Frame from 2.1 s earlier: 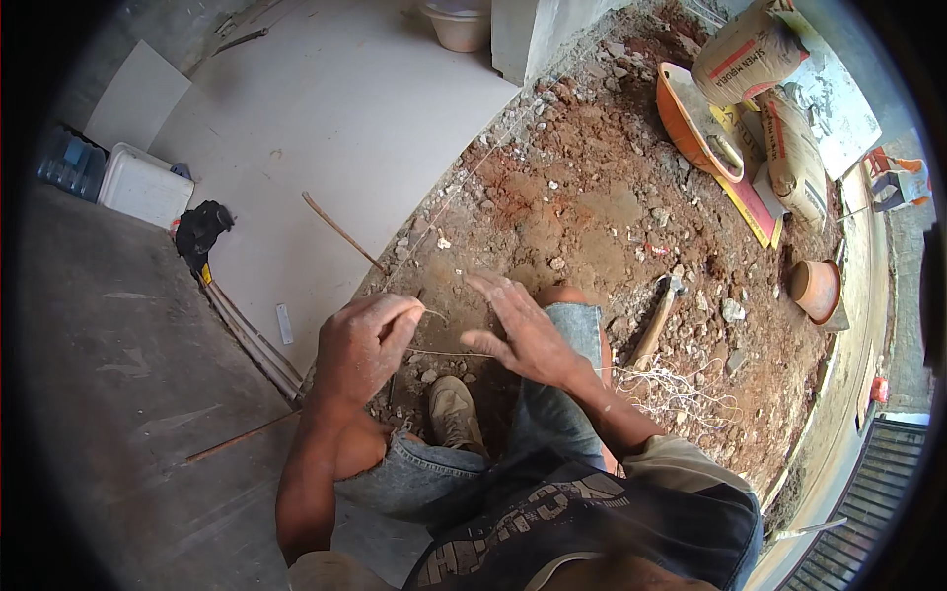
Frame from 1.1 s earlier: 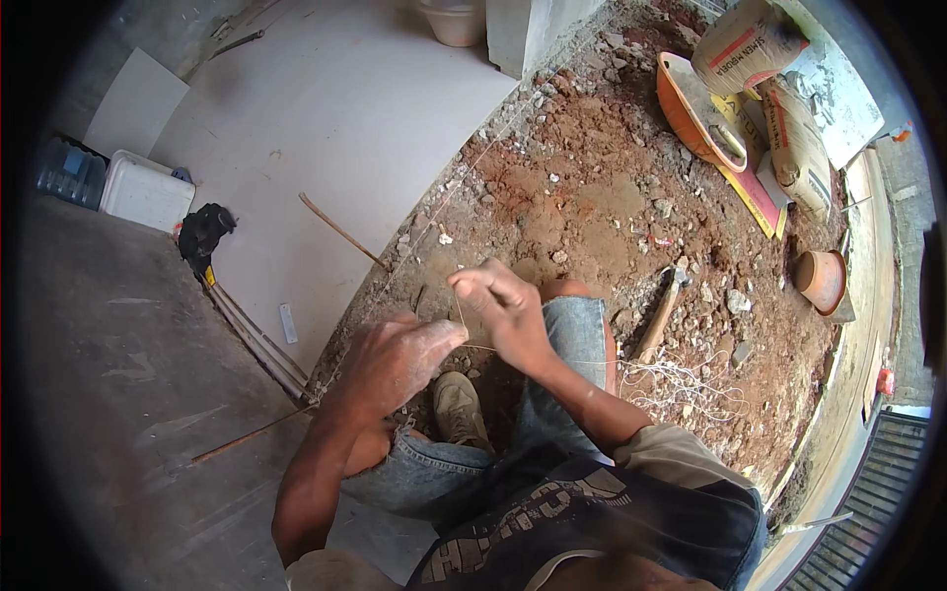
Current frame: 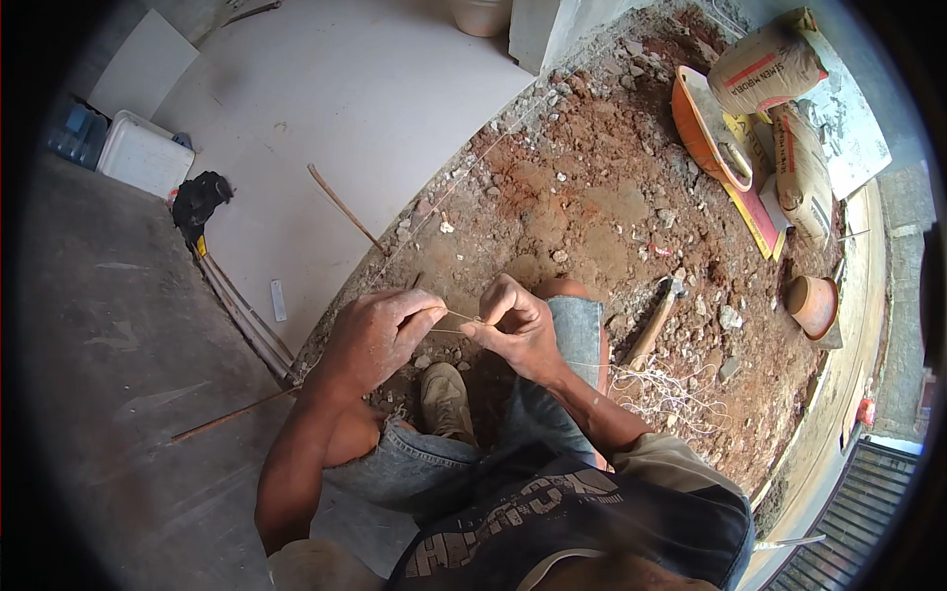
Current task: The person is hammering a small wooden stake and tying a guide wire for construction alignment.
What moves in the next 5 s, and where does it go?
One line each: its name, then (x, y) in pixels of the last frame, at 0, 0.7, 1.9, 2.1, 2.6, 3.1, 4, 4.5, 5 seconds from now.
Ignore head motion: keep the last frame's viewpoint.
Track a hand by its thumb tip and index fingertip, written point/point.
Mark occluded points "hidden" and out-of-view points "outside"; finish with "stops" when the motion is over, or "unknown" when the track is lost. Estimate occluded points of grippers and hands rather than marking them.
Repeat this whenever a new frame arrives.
thin white guide string: (459, 319) (464, 315) (427, 329) (437, 326) (430, 320) (429, 338) (437, 340) (449, 350) (439, 349)
left hand: (439, 313)/(438, 307) (434, 315)/(434, 306) (426, 302)/(424, 308) (434, 305)/(434, 308) (431, 303)/(434, 314) (417, 308)/(417, 309) (425, 308)/(420, 314) (429, 308)/(424, 318) (422, 312)/(416, 314)
right hand: (465, 329)/(490, 328) (489, 318)/(485, 303) (422, 337)/(419, 316) (430, 321)/(421, 308) (440, 311)/(429, 315) (464, 286)/(456, 286) (473, 292)/(465, 243) (466, 294)/(491, 225) (440, 320)/(469, 233)

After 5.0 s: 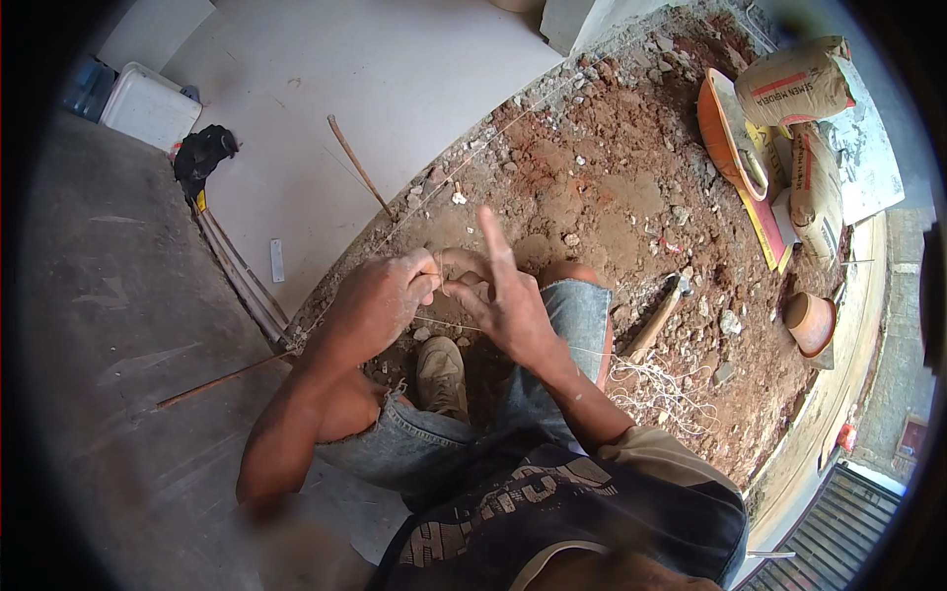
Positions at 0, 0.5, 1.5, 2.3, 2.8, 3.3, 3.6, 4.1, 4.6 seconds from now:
thin white guide string: (451, 322) (450, 309) (442, 310) (458, 308) (451, 312) (451, 286) (449, 243) (463, 233) (459, 233)
left hand: (436, 282)/(429, 283) (417, 250)/(412, 253) (422, 258)/(417, 262) (428, 236)/(431, 219) (415, 231)/(416, 233) (365, 167)/(370, 164) (325, 140)/(328, 131) (346, 128)/(344, 119) (345, 129)/(343, 121)
right hand: (455, 292)/(497, 204) (460, 274)/(471, 211) (451, 266)/(470, 189) (454, 232)/(435, 177) (434, 222)/(428, 180) (431, 151)/(449, 103) (504, 238)/(510, 207) (512, 277)/(514, 255) (501, 272)/(501, 251)

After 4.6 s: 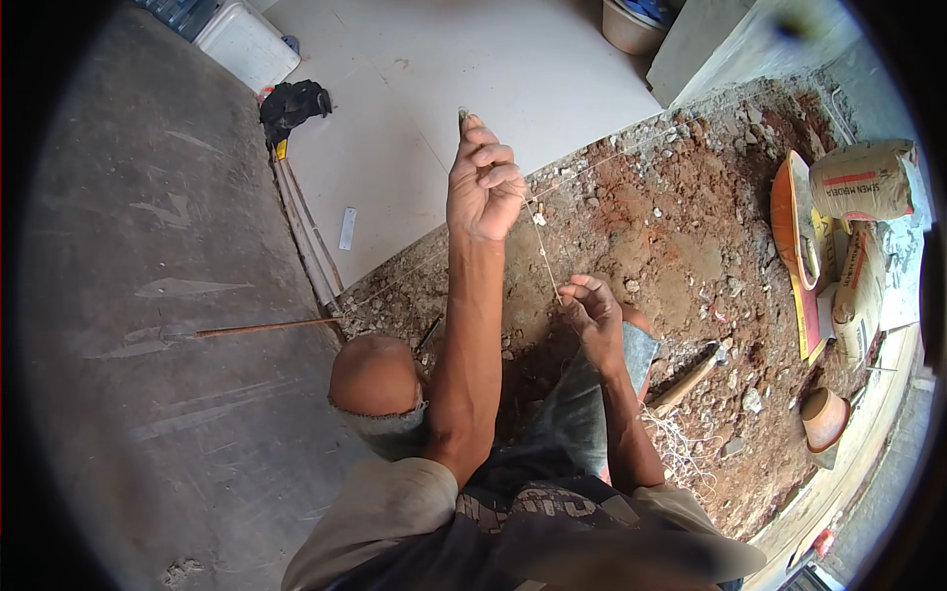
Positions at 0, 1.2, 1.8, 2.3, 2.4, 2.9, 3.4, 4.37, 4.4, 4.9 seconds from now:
thin white guide string: (545, 254) (543, 270) (532, 274) (526, 262) (524, 260) (518, 271) (513, 275) (567, 271) (566, 272) (521, 263)
left hand: (466, 126)/(468, 118) (497, 149)/(502, 143) (480, 133)/(483, 131) (461, 118)/(468, 117) (459, 117)/(466, 116) (460, 144)/(459, 138) (437, 157)/(432, 150) (452, 123)/(453, 113) (448, 120)/(452, 111) (445, 128)/(456, 121)
right hand: (567, 300)/(573, 280) (521, 151)/(526, 149) (502, 130)/(504, 130) (481, 111)/(482, 119) (480, 111)/(479, 120) (477, 132)/(473, 143) (484, 171)/(484, 170) (527, 127)/(524, 127) (528, 138)/(525, 134) (482, 169)/(487, 120)

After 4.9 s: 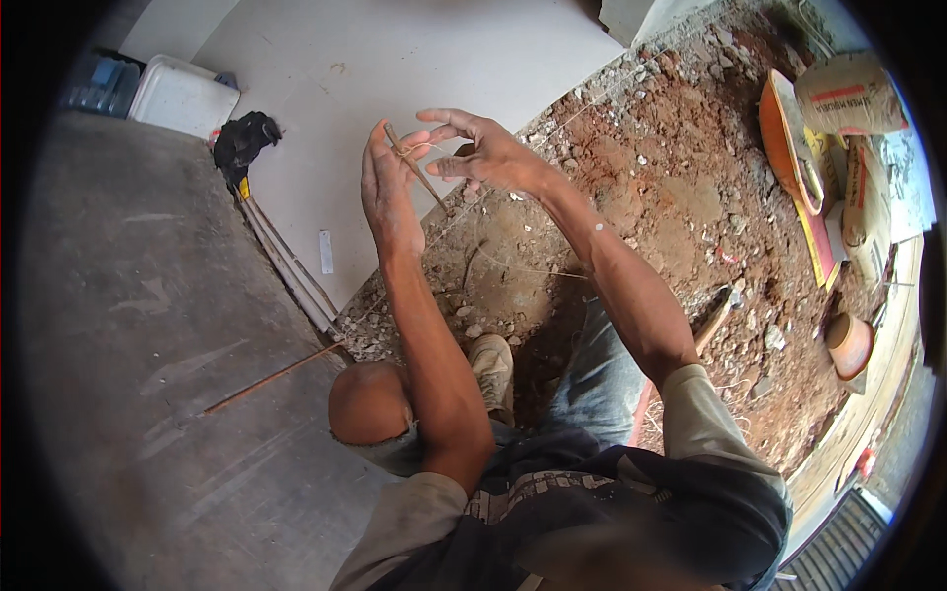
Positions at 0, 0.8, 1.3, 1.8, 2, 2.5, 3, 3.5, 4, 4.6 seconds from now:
thin white guide string: (496, 260) (506, 233) (437, 189) (435, 190) (440, 201) (432, 191) stops
left hand: (376, 141)/(391, 125) (394, 160)/(397, 148) (430, 187)/(418, 175) (427, 191)/(425, 185) (435, 205)/(425, 196) (429, 196)/(424, 187) (428, 195)/(423, 186) (419, 195)/(415, 187) (416, 192)/(414, 186) (416, 188)/(411, 181)
right hand: (429, 172)/(424, 114) (422, 155)/(423, 151) (439, 185)/(439, 179) (443, 184)/(443, 177) (442, 192)/(442, 184) (441, 184)/(437, 176) (444, 175)/(441, 171) (440, 185)/(443, 178) stops

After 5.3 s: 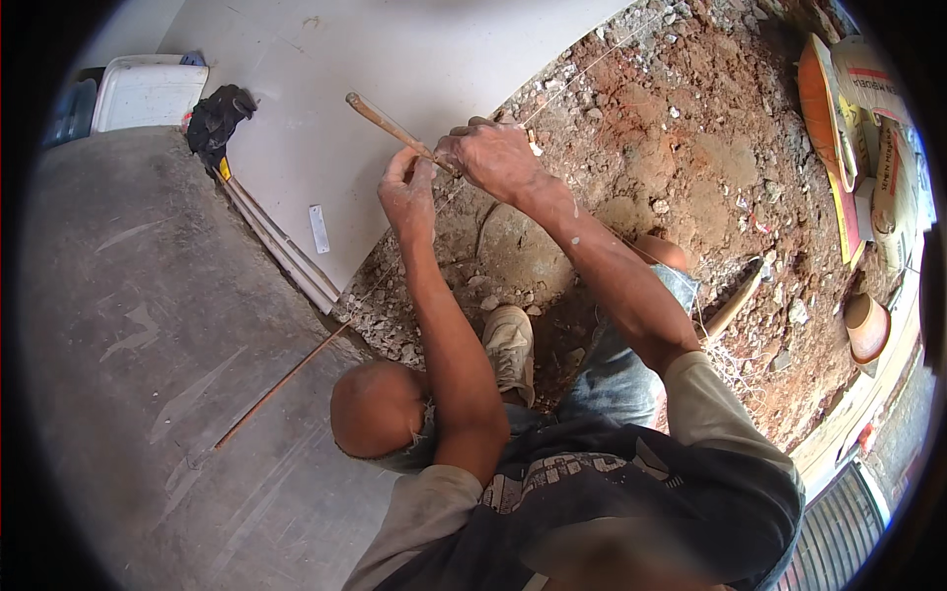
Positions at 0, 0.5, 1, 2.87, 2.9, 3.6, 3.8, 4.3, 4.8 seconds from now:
thin white guide string: (435, 157) (457, 167) (457, 165) (465, 170) (466, 169) (464, 163) (462, 166) (473, 191) (471, 160)
left hand: (427, 156)/(424, 144) (448, 175)/(444, 167) stops
right hand: (450, 155)/(449, 148) (473, 158)/(475, 162) (474, 157)/(478, 165) (485, 179)/(486, 177) (484, 172)/(485, 171) (482, 154)/(485, 146) (489, 166)/(487, 159) (481, 205)/(475, 193) (489, 150)/(487, 149)

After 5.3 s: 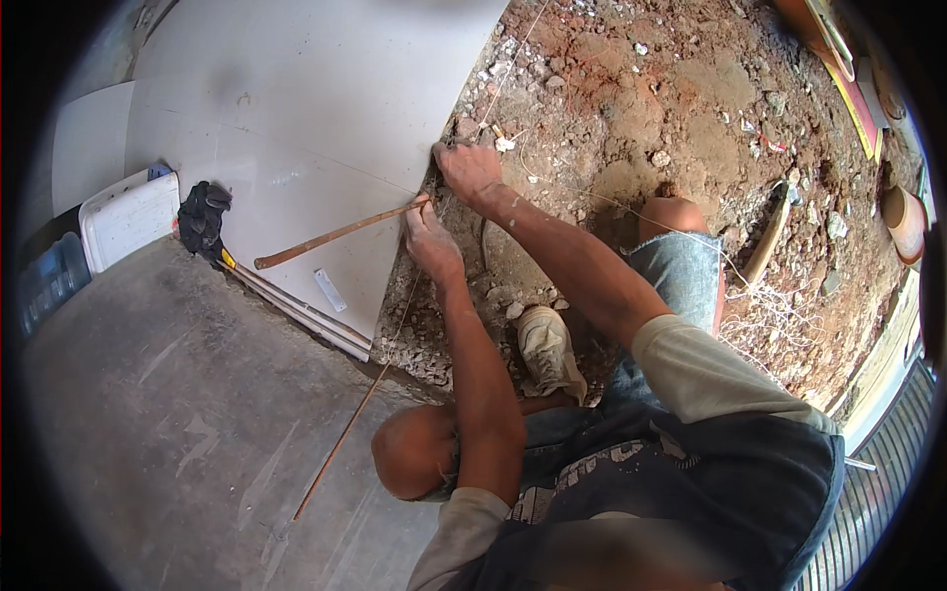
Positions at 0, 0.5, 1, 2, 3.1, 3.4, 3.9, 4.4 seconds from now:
thin white guide string: (435, 182) (433, 196) (445, 209) (454, 207) (636, 220) stops
claw hammer with wooden handle: (769, 236) (769, 236) (769, 236) (769, 236) (769, 236) (774, 215) (797, 136) (295, 320)
left hand: (425, 202)/(424, 198) (429, 208)/(419, 203) (426, 200)/(423, 197) (406, 201)/(403, 196) (337, 198)/(352, 182) (353, 202)/(367, 188) (362, 194)/(373, 180) (378, 199)/(378, 184)
right hand: (445, 160)/(448, 156) (459, 198)/(453, 185) (468, 221)/(461, 211) (477, 222)/(474, 212) (747, 225)/(749, 202) (754, 222)/(777, 206) (797, 192)/(818, 128) (391, 275)/(361, 150)

